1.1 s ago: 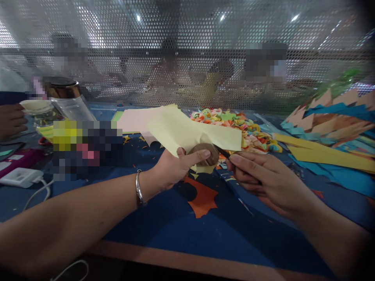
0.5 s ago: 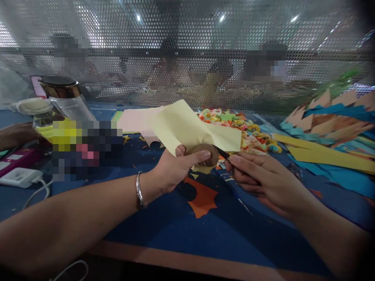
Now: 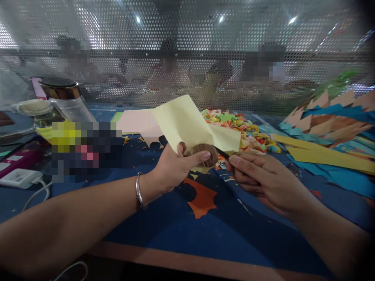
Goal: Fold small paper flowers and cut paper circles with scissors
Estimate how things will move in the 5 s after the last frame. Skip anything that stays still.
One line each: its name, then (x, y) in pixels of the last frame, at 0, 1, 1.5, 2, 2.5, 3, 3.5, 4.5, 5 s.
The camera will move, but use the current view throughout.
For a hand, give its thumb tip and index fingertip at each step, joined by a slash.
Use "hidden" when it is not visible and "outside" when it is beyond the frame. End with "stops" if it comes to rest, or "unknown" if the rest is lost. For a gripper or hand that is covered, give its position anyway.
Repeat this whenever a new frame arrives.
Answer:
small scissors: (228, 157) (228, 157) (226, 154) (219, 151) (216, 151) (217, 153) (217, 155) (220, 155) (220, 156)
pale yellow paper sheet: (192, 127) (204, 124) (209, 121) (205, 124) (205, 123) (213, 127) (213, 126) (222, 128) (222, 126)
large brown cardboard circle: (204, 155) (203, 157) (202, 156) (198, 153) (195, 152) (199, 156) stops
left hand: (216, 151)/(202, 154) (225, 161)/(215, 141) (220, 154)/(206, 136) (209, 150)/(201, 142) (209, 146)/(203, 145) (209, 151)/(205, 153) (212, 152)/(207, 154) (212, 156)/(206, 153) (214, 154)/(210, 154)
right hand: (229, 157)/(233, 176) (230, 157)/(232, 173) (227, 153)/(231, 173) (219, 147)/(224, 167) (216, 148)/(220, 167) (218, 151)/(222, 169) (218, 153)/(223, 172) (221, 154)/(229, 173) (223, 156)/(228, 173)

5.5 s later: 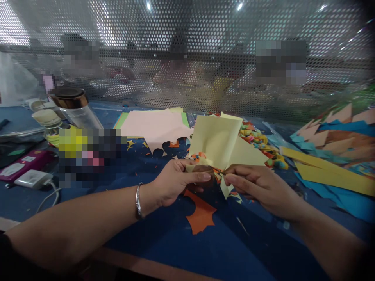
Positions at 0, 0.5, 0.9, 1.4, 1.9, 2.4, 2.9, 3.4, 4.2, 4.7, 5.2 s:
pale yellow paper sheet: (224, 144) (217, 144) (217, 145) (218, 145) (218, 144) (217, 144) (217, 145) (218, 147) stops
left hand: (218, 176)/(213, 174) (218, 178)/(213, 176) (218, 179)/(213, 178) (216, 179)/(212, 177) (219, 182)/(211, 180) (217, 183)/(212, 178) (222, 186)/(216, 181) (223, 186)/(219, 180) (220, 190)/(216, 184) (221, 185)/(215, 182) (220, 188)/(210, 175)
right hand: (225, 175)/(228, 190) (225, 175)/(231, 190) (226, 177)/(232, 191) (225, 178)/(234, 192) (227, 177)/(234, 192) (227, 179)/(233, 192) (226, 180)/(230, 193) (226, 179)/(232, 194) (226, 181)/(232, 193) (229, 172)/(226, 184) (218, 179)/(216, 181)

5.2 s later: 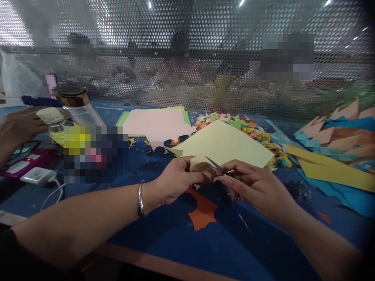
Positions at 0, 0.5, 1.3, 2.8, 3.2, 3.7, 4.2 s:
small scissors: (220, 169) (222, 167) (224, 172) (229, 175) stops
large brown cardboard circle: (203, 172) (199, 165) (205, 171) (209, 174) (210, 175) stops
left hand: (222, 185)/(212, 172) (213, 167)/(209, 168) (224, 177)/(213, 179) (223, 185)/(207, 190) (222, 187)/(219, 187) (231, 190)/(218, 185) (229, 192)/(213, 191)
right hand: (220, 176)/(218, 179) (224, 169)/(224, 178) (226, 172)/(226, 187) (231, 179)/(236, 192) (230, 183)/(235, 194) (230, 183)/(234, 192) (228, 180)/(232, 193)

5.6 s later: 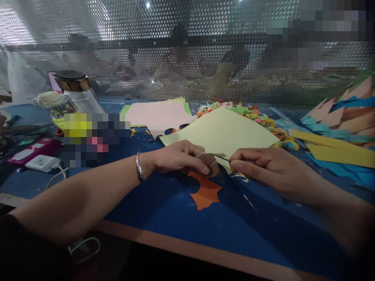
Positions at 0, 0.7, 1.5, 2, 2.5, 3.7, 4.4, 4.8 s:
small scissors: (228, 161) (228, 164) (230, 153) (228, 154) (227, 153) (239, 147) (236, 144) (258, 124)
pale yellow paper sheet: (221, 133) (221, 133) (221, 133) (221, 133) (222, 135) (215, 115) stops
large brown cardboard circle: (207, 165) (205, 170) (200, 177) (191, 179) (173, 190) stops
pale yellow paper circle: hidden hidden hidden (201, 180) (194, 179) stops
pale pink paper sheet: (159, 116) (159, 116) (159, 116) (159, 116) (159, 116) hidden (152, 112) (205, 76)
left hand: (214, 174)/(211, 175) (212, 179)/(209, 181) (208, 192)/(212, 172) (189, 193)/(197, 176) (171, 141)/(169, 136) unknown
right hand: (228, 167)/(234, 175) (227, 170)/(231, 179) (229, 158)/(236, 169) (226, 160)/(231, 167) (225, 158)/(230, 164) (229, 151)/(234, 157) (230, 149)/(232, 152) (258, 121)/(250, 136)

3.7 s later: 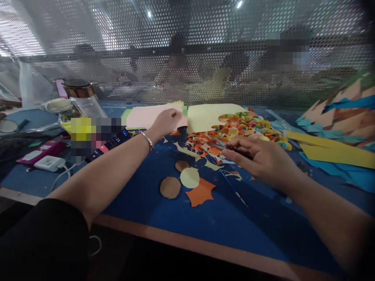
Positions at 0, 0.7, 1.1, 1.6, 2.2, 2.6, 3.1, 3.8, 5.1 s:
small scissors: (232, 148) (229, 144) (248, 125) (254, 144) (274, 119) (268, 120) (228, 141) (188, 163) (216, 136)
pale pink paper sheet: hidden (151, 115) (191, 83) (228, 113) (224, 119) (213, 119) (196, 116) (195, 115) (202, 118)
small brown cardboard circle: (182, 165) (182, 165) (182, 165) (182, 165) (182, 165) (182, 165) (182, 165) (179, 167) (201, 142)
right hand: (223, 151)/(228, 157) (223, 149)/(227, 152) (247, 122)/(242, 137) (248, 123)/(260, 133) (243, 128)/(261, 134) (242, 132)/(258, 135) unknown

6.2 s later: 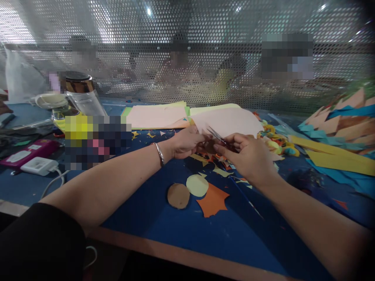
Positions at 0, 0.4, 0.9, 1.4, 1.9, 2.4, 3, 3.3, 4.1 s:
small scissors: (223, 140) (224, 141) (227, 139) (236, 131) (240, 132) (228, 131) (228, 135) (231, 133) (231, 131)
pale pink paper sheet: (226, 123) (227, 123) (223, 120) (215, 118) (209, 119) (199, 120) stops
small brown cardboard circle: (209, 144) (210, 144) (212, 144) (216, 137) (218, 138) (208, 128) (211, 123) (216, 127) (217, 128)
left hand: (221, 138)/(219, 140) (224, 138)/(220, 140) (219, 147)/(222, 143) (221, 138)/(218, 137) (223, 138)/(221, 138) (214, 126)/(213, 128) (216, 121)/(213, 120) (221, 124)/(219, 124) (229, 126)/(221, 128)
right hand: (214, 146)/(220, 148) (215, 145)/(220, 148) (216, 144)/(223, 145) (220, 139)/(228, 141) (220, 139)/(232, 139) (225, 133)/(231, 148) (226, 132)/(227, 148) (230, 129)/(228, 147) (231, 131)/(233, 147)

